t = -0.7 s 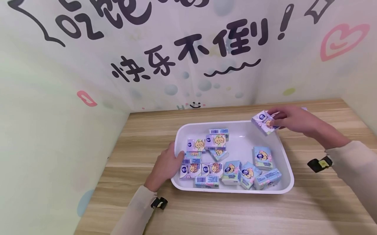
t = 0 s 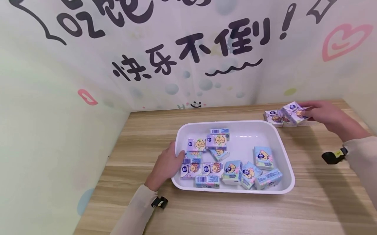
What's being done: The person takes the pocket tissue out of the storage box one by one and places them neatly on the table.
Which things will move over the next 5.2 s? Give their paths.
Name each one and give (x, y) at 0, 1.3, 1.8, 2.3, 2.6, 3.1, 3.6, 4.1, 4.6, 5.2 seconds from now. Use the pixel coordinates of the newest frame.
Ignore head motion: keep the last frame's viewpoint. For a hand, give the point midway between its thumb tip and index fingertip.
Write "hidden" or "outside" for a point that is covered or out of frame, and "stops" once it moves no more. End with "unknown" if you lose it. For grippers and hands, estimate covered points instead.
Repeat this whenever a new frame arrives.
purple pocket tissue pack: (295, 113) hidden hidden (320, 115) stops

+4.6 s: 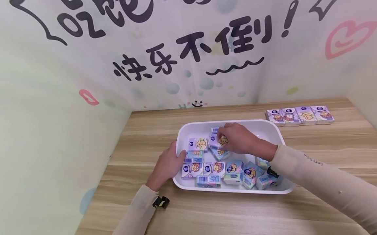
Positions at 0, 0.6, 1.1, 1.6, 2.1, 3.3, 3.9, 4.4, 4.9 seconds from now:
purple pocket tissue pack with yellow cartoon: (219, 140) (221, 146) (229, 140) (256, 128) (288, 121) (284, 132) stops
right hand: (219, 145) (218, 144) (227, 137) (256, 122) (289, 116) (286, 129) (277, 116) (240, 124) (215, 150)

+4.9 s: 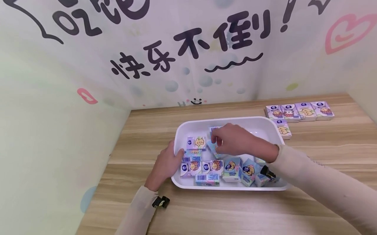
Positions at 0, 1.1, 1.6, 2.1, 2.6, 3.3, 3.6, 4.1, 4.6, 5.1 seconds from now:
purple pocket tissue pack: (212, 166) (210, 170) (213, 167) (218, 153) (232, 142) (260, 128) (277, 123) (293, 123) (300, 125) (298, 126)
right hand: (214, 148) (211, 168) (212, 164) (217, 149) (232, 137) (263, 124) (280, 119) (295, 122) (307, 122) (303, 123)

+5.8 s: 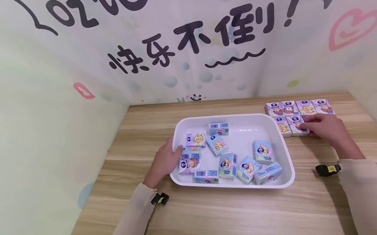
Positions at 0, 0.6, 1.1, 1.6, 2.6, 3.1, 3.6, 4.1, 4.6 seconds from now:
purple pocket tissue pack: (190, 166) (190, 166) (190, 166) (190, 166) (190, 166) (189, 165) (193, 163) (201, 151) (215, 143)
right hand: (302, 123) (287, 114) (250, 115) (216, 128) (191, 160) (190, 163) (194, 161) (201, 148) (216, 139)

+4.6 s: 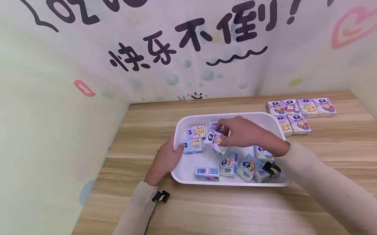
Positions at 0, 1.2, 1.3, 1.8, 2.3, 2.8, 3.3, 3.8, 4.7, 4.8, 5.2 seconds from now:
purple pocket tissue pack: (216, 142) (266, 121) (271, 120) (292, 117) (306, 119) (317, 118) (319, 121) stops
right hand: (217, 138) (269, 119) (274, 117) (293, 117) (309, 118) (321, 116) (326, 119) (324, 120) (322, 122) (322, 121) (318, 115)

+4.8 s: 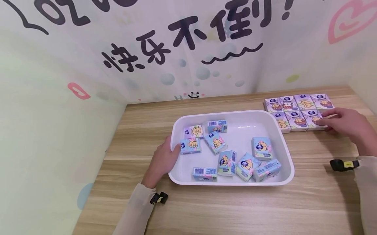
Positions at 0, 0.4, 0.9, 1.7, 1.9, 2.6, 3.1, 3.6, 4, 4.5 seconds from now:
purple pocket tissue pack with yellow cartoon: (194, 131) (194, 131) (194, 131) (194, 131) (194, 131) (194, 131) (192, 134) (193, 138) (195, 135) (206, 131)
right hand: (320, 117) (315, 111) (279, 110) (219, 124) (210, 126) (195, 132) (194, 133) (194, 134) (197, 131) (210, 129)

